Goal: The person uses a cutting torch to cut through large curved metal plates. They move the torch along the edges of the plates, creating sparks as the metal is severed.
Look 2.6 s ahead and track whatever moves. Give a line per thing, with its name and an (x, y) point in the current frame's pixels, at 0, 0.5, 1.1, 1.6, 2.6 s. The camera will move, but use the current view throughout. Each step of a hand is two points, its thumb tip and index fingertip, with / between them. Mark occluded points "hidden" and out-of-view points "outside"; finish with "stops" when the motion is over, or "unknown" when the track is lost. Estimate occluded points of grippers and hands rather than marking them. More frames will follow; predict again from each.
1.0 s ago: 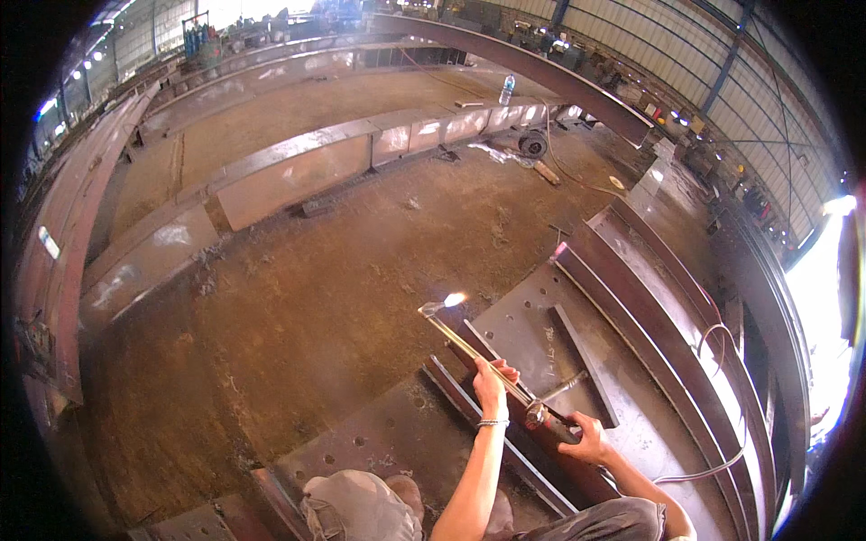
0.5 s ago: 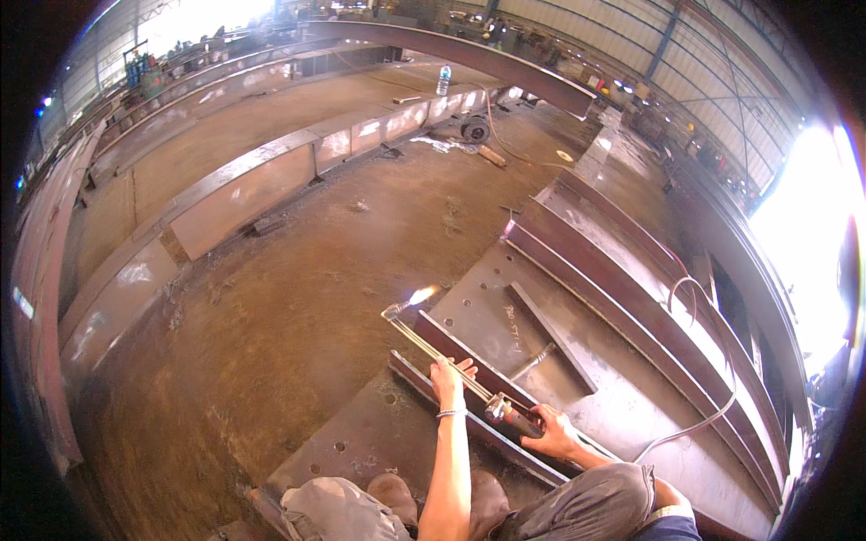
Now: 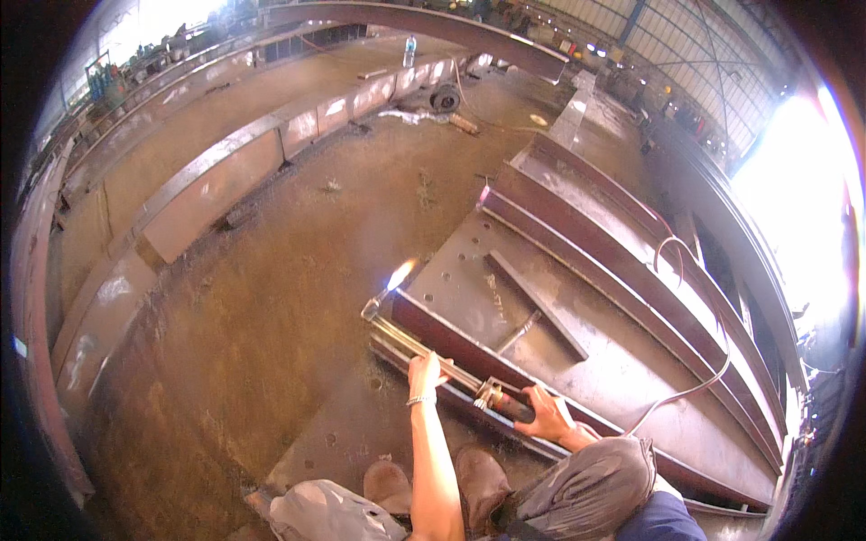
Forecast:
torch gas hose: (683, 392) (670, 395) (669, 393) (667, 390) (644, 347)
left hand: (433, 354)/(439, 358) (433, 355)/(444, 360) (437, 359)/(442, 365) (436, 362)/(438, 369) (417, 373)/(423, 378)
right hand: (515, 424)/(525, 391) (521, 422)/(529, 391) (520, 428)/(531, 396) (521, 429)/(531, 397) (523, 389)/(517, 358)

